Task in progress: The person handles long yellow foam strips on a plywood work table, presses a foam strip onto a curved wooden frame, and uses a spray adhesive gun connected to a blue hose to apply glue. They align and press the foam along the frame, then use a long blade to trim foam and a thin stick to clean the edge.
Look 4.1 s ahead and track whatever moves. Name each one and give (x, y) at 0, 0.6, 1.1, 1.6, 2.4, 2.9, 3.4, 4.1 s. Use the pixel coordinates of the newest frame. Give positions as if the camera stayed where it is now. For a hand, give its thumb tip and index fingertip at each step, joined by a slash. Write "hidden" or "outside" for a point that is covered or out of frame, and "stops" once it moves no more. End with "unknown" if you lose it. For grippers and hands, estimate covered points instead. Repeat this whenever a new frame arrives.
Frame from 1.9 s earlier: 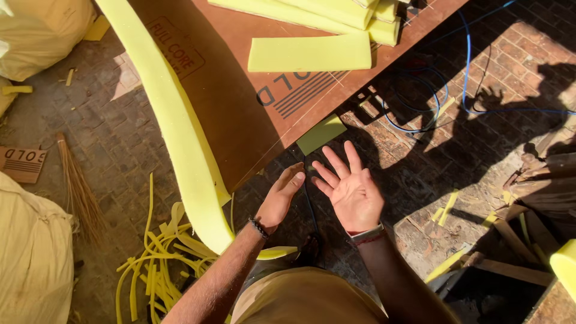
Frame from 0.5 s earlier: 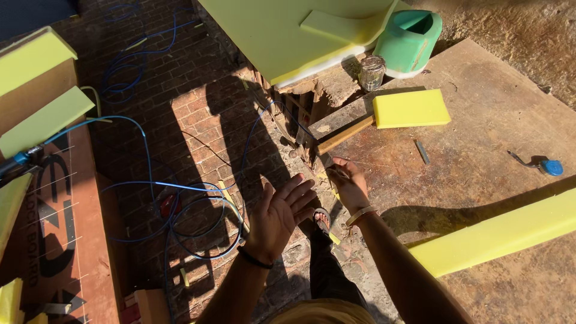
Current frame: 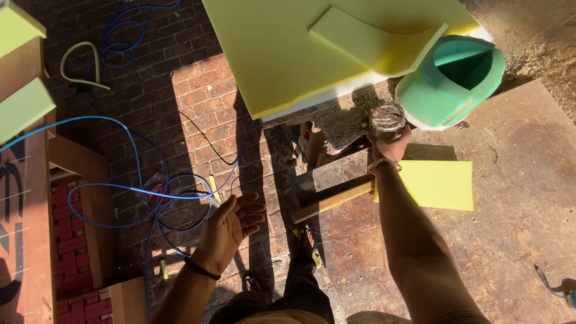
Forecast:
glue-crusted metal spray gun: (385, 121) (416, 65) (138, 40) outside outside outside outside outside
blue air hose: (229, 171) (301, 141) (185, 198) (92, 127) (94, 20) outside outside outside
left hand: (232, 195)/(256, 197) (256, 182)/(265, 184) (232, 154)/(217, 147) (117, 71)/(123, 85) (94, 4)/(107, 19) outside/(53, 4) outside outside
right hand: (366, 130)/(411, 119) (398, 87)/(458, 56) (185, 93)/(208, 32) (78, 51)/(87, 16) outside outside outside outside

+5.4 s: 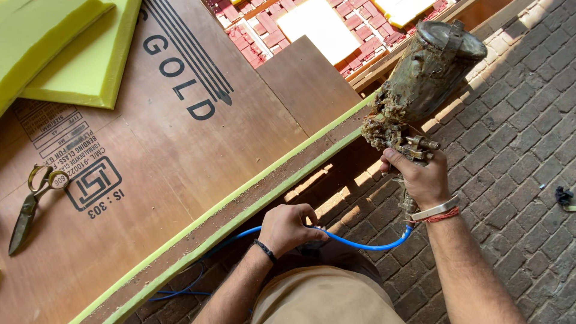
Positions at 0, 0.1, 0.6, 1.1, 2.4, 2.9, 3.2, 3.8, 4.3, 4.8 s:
glue-crusted metal spray gun: (419, 90) (422, 85) (478, 51) (385, 65) (150, 162) (89, 204) (56, 219) (212, 153) (336, 94) (312, 97)
blue air hose: (328, 235) (333, 232) (365, 213) (345, 234) outside outside outside outside (256, 284) (260, 281)
left hand: (325, 240)/(311, 225) (331, 238)/(315, 225) (365, 219)/(346, 207) (352, 241)/(329, 230) outside outside outside outside (249, 289)/(229, 293) (253, 286)/(233, 296)
right hand: (389, 150)/(388, 148) (394, 144)/(393, 141) (440, 110)/(439, 108) (379, 124)/(375, 122) (191, 210)/(180, 199) (139, 246)/(128, 235) (114, 259)/(106, 249) (239, 208)/(230, 195) (339, 158)/(333, 139) (324, 152)/(318, 145)

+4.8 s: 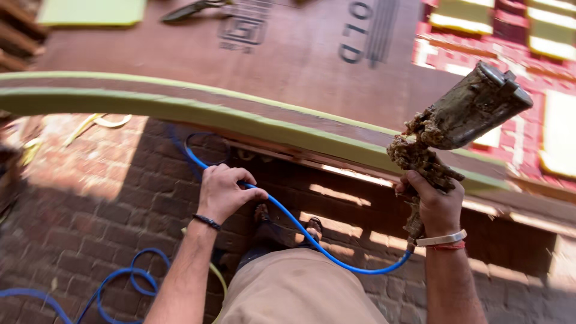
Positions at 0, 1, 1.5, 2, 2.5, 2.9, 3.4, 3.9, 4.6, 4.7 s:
glue-crusted metal spray gun: (448, 124) (216, 21) (158, 5) outside outside outside outside outside outside outside
blue air hose: (272, 199) (138, 155) (113, 153) (85, 152) (35, 145) (7, 149) outside outside outside outside
left hand: (266, 196)/(249, 187) (133, 155)/(114, 153) (105, 154)/(84, 156) (76, 151)/(56, 158) (28, 144)/(11, 150) (0, 149)/outside outside outside outside outside
right hand: (410, 169)/(410, 161) (216, 76)/(218, 72) (169, 58)/(167, 48) (129, 47)/(125, 36) (73, 46)/(72, 37) (39, 43)/(39, 34) outside outside outside outside

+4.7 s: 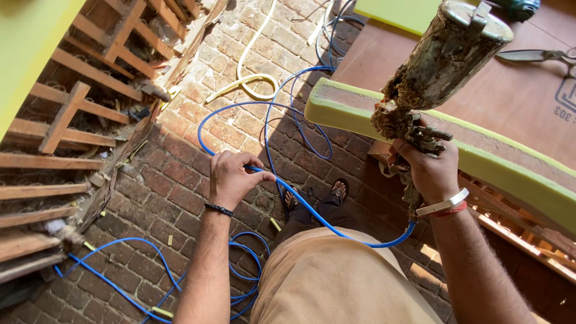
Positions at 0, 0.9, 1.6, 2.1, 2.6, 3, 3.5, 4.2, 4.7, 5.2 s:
glue-crusted metal spray gun: (432, 76) (500, 128) outside outside outside outside outside outside outside outside
blue air hose: (279, 181) (310, 187) (355, 213) (381, 226) (416, 241) (447, 262) (475, 260) (526, 293) (566, 320) outside
left hand: (275, 178)/(257, 170) (308, 183)/(293, 170) (354, 210)/(340, 194) (380, 224)/(366, 210) (416, 239)/(401, 223) (447, 258)/(433, 240) (477, 256)/(463, 237) (531, 287)/(514, 268) (570, 318)/(554, 298) outside
right hand: (397, 139)/(397, 132) (438, 182)/(448, 156) (515, 229)/(533, 207) (561, 260)/outside outside outside outside outside outside outside

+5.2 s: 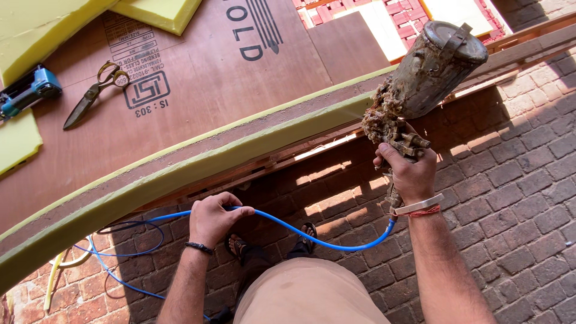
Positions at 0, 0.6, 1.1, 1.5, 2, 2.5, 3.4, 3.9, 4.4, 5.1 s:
glue-crusted metal spray gun: (416, 88) (486, 79) (549, 67) (473, 63) (217, 90) outside outside outside outside outside
blue air hose: (261, 213) (304, 195) (327, 184) (301, 187) (147, 255) outside outside outside outside outside
left hand: (252, 211)/(237, 208) (285, 196)/(270, 191) (301, 187)/(286, 182) (284, 193)/(267, 189) (173, 246)/(156, 249) outside outside outside outside outside
right hand: (384, 143)/(384, 131) (433, 132)/(432, 128) (478, 118)/(478, 116) (431, 120)/(430, 116) (242, 141)/(239, 134) (26, 221)/(25, 213) outside outside outside outside

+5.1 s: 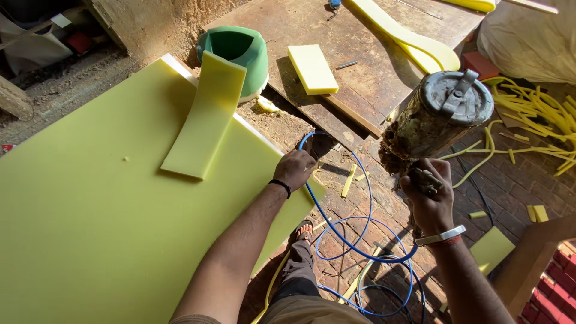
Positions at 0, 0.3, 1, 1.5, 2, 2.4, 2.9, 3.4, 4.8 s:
glue-crusted metal spray gun: (432, 126) (325, 73) (279, 96) (289, 103) (289, 103) (289, 103) (289, 103) hidden hidden
blue air hose: (313, 198) (288, 149) (282, 166) (354, 161) stops
long folded yellow foam strip: (405, 36) (405, 36) (405, 36) (405, 36) (405, 36) (405, 36) (405, 36) (471, 87) outside
left hand: (313, 169)/(315, 162) (277, 139)/(274, 139) (275, 156)/(274, 158) (272, 160)/(270, 163) (372, 160)/(373, 163) (469, 200)/(468, 201) (449, 84)/(431, 96) (482, 198)/(466, 202) outside
right hand: (401, 178)/(411, 162) (339, 120)/(340, 102) (293, 125)/(296, 108) (331, 153)/(338, 134) (496, 266)/(514, 266) (522, 283)/(532, 283) (483, 170)/(486, 167) (495, 249)/(497, 252) outside

